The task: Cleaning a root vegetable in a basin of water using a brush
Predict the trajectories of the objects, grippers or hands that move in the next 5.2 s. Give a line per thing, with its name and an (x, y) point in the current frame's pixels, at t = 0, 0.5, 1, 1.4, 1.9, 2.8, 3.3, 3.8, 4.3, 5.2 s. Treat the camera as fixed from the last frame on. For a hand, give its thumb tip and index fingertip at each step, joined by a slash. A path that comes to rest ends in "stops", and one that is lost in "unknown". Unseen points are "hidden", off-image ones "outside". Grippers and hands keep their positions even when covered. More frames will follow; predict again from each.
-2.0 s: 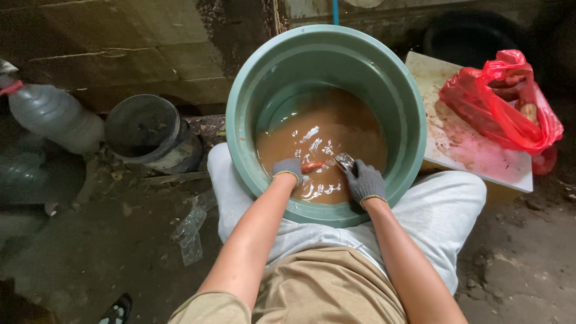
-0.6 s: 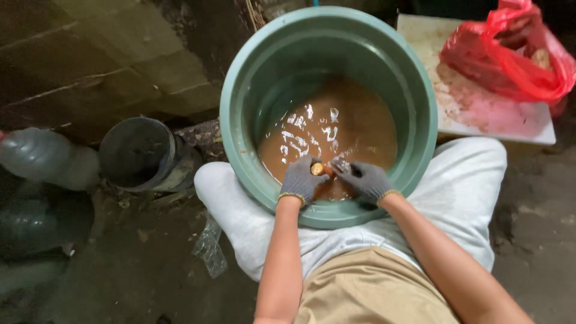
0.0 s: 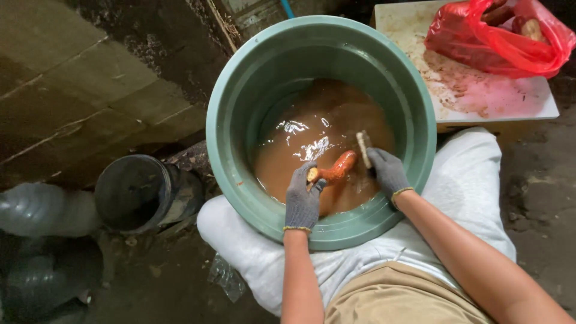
reddish-orange root vegetable: (334, 172) (327, 172) (327, 188) (315, 182) (324, 192) (321, 178) (327, 181) (334, 178) (326, 181) (329, 184)
small scrub brush: (364, 149) (364, 153) (363, 161) (331, 181) (336, 188) (336, 170) (321, 192) (320, 192) (337, 162) (344, 179)
left hand: (328, 181)/(316, 164) (297, 165)/(293, 155) (273, 178)/(294, 179) (273, 189)/(288, 186) (274, 194)/(289, 193) (255, 236)/(267, 239) (278, 197)/(291, 200) (284, 193)/(295, 192) (281, 193)/(294, 192) (280, 183)/(291, 192)
right hand: (367, 152)/(367, 151) (372, 153)/(363, 161) (367, 165)/(366, 161) (334, 194)/(335, 172) (345, 204)/(337, 174) (338, 186)/(336, 157) (327, 209)/(321, 180) (324, 207)/(322, 178) (337, 181)/(341, 150) (339, 192)/(338, 180)

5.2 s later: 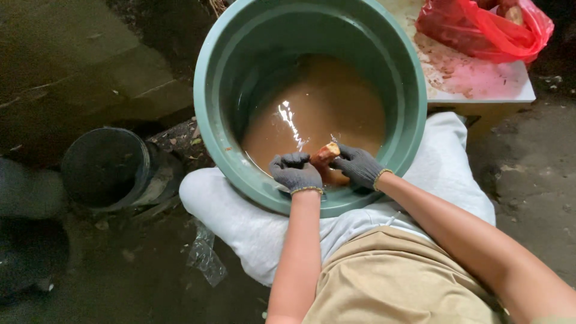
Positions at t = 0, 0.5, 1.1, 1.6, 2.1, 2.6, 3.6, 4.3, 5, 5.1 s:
reddish-orange root vegetable: (322, 157) (326, 162) (320, 153) (317, 153) (312, 148) (325, 142) (319, 152) (326, 146) (324, 141) (318, 149)
small scrub brush: (337, 153) (330, 152) (330, 144) (330, 144) (341, 131) (319, 164) (336, 136) (347, 120) (320, 150) (331, 132)
left hand: (274, 156)/(284, 165) (310, 144)/(325, 144) (336, 136)/(325, 138) (286, 149)/(301, 149) (279, 147)/(288, 151) (284, 151)/(302, 148) (283, 156)/(297, 156) (284, 159)/(297, 156) (283, 153)/(297, 147) (281, 153)/(296, 148)
right hand: (332, 164)/(331, 154) (335, 156)/(332, 143) (338, 145)/(329, 131) (332, 165)/(334, 136) (338, 146)/(346, 121) (326, 178)/(318, 154) (337, 153)/(340, 123) (346, 135)/(352, 106) (328, 169)/(323, 140) (337, 153)/(340, 119)

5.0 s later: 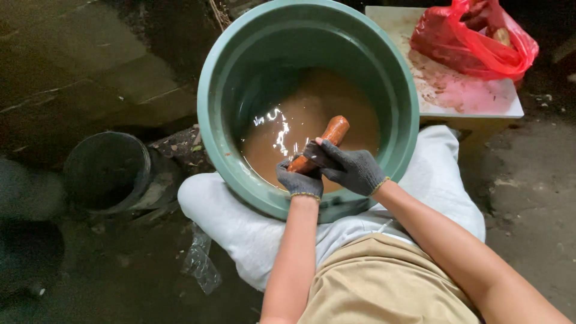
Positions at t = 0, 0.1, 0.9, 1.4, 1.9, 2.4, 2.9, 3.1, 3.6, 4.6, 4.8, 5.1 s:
reddish-orange root vegetable: (321, 146) (315, 154) (313, 153) (313, 152) (304, 155) (305, 156) (310, 154) (308, 158) (316, 152) (314, 149) stops
small scrub brush: (317, 154) (328, 136) (362, 124) (367, 121) (338, 150) (341, 146) (335, 142) (329, 148) (327, 147) (335, 145) (334, 145) (330, 142)
left hand: (281, 157)/(295, 151) (279, 157)/(294, 153) (280, 157)/(289, 157) (274, 154)/(287, 153) (266, 158)/(286, 156) (268, 159)/(287, 159) (284, 149)/(293, 153) (282, 145)/(293, 154) (305, 146)/(312, 144) (322, 140)/(303, 136) (324, 141)/(306, 138) (328, 142)/(312, 135)
right hand: (324, 172)/(320, 144) (333, 157)/(337, 124) (372, 123)/(367, 132) (377, 112)/(360, 125) (343, 159)/(348, 144) (344, 154)/(353, 146) (334, 154)/(347, 148) (328, 163)/(335, 143) (324, 161)/(331, 144) (334, 153)/(340, 141) (336, 152)/(340, 142) (336, 151)/(336, 143)

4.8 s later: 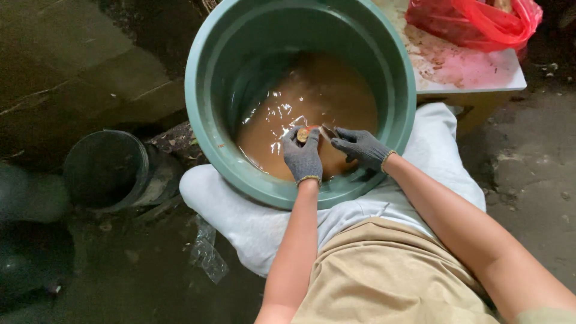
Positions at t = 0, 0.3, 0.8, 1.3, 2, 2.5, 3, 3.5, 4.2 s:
reddish-orange root vegetable: (306, 135) (310, 136) (310, 136) (332, 149) (323, 142) (324, 141) (325, 137) (323, 140) (325, 143)
small scrub brush: (328, 134) (325, 131) (327, 135) (333, 134) (333, 133) (331, 129) (344, 129) (340, 137) (331, 131)
left hand: (318, 131)/(300, 129) (322, 132)/(305, 125) (322, 133)/(309, 126) (338, 156)/(325, 128) (337, 141)/(322, 134) (345, 144)/(324, 137) (342, 144)/(324, 133) (337, 144)/(321, 135) (340, 145)/(327, 138)
right hand: (331, 141)/(335, 131) (331, 140)/(331, 132) (332, 140)/(329, 132) (333, 140)/(329, 138) (337, 143)/(341, 129) (337, 137)/(331, 141) (345, 118)/(339, 137) (346, 146)/(351, 130) (335, 143)/(342, 131)

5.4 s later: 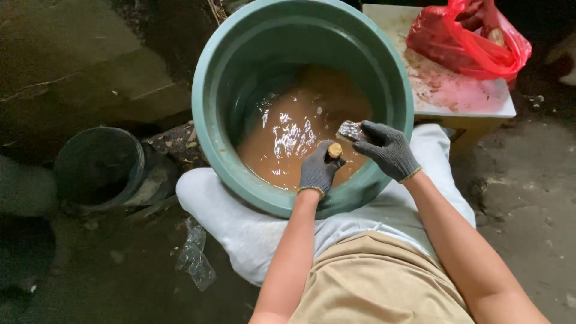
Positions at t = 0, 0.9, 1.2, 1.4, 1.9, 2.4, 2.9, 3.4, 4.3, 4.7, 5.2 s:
reddish-orange root vegetable: (334, 151) (336, 153) (334, 153) (330, 152) (326, 146) (327, 151) (326, 151) (324, 149) (323, 143) (324, 143) (330, 145)
small scrub brush: (351, 131) (351, 135) (346, 140) (339, 143) (338, 147) (334, 141) (334, 145) (332, 139) (342, 127) (339, 134) (339, 126)
left hand: (346, 164)/(335, 146) (347, 164)/(336, 150) (346, 162)/(334, 150) (343, 157)/(332, 150) (339, 156)/(329, 145) (339, 157)/(328, 152) (340, 155)/(329, 147) (337, 152)/(326, 153) (338, 150)/(325, 138) (340, 149)/(323, 136) (341, 149)/(333, 142)
right hand: (354, 147)/(361, 130) (350, 149)/(357, 127) (346, 153)/(353, 132) (338, 154)/(345, 133) (342, 160)/(347, 139) (334, 152)/(341, 134) (333, 156)/(340, 139) (330, 151)/(338, 132) (338, 142)/(347, 120) (339, 148)/(347, 127) (338, 143)/(347, 117)

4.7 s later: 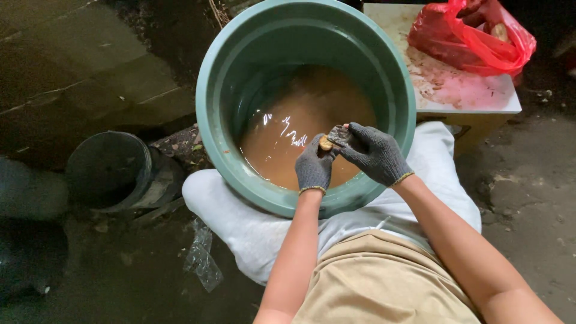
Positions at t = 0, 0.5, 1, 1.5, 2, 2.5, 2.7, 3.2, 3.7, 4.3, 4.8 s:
reddish-orange root vegetable: (325, 145) (331, 147) (331, 151) (320, 145) (325, 142) (318, 141) (322, 140) (324, 143) (324, 143) (301, 151) (316, 141)
small scrub brush: (340, 136) (340, 128) (332, 128) (335, 137) (338, 130) (345, 124) (344, 132) (346, 129) (343, 118) (330, 135) (343, 123)
left hand: (341, 150)/(325, 138) (342, 151)/(335, 143) (343, 153)/(334, 151) (333, 146)/(323, 136) (338, 146)/(326, 135) (333, 145)/(321, 138) (338, 145)/(322, 135) (340, 147)/(325, 138) (341, 148)/(326, 140) (331, 145)/(328, 143) (334, 144)/(317, 134)
right hand: (341, 150)/(348, 128) (339, 144)/(347, 118) (330, 144)/(341, 119) (334, 151)/(340, 127) (335, 143)/(346, 120) (342, 140)/(352, 116) (344, 146)/(353, 124) (345, 143)/(355, 116) (341, 133)/(353, 107) (328, 148)/(337, 124) (342, 139)/(353, 112)

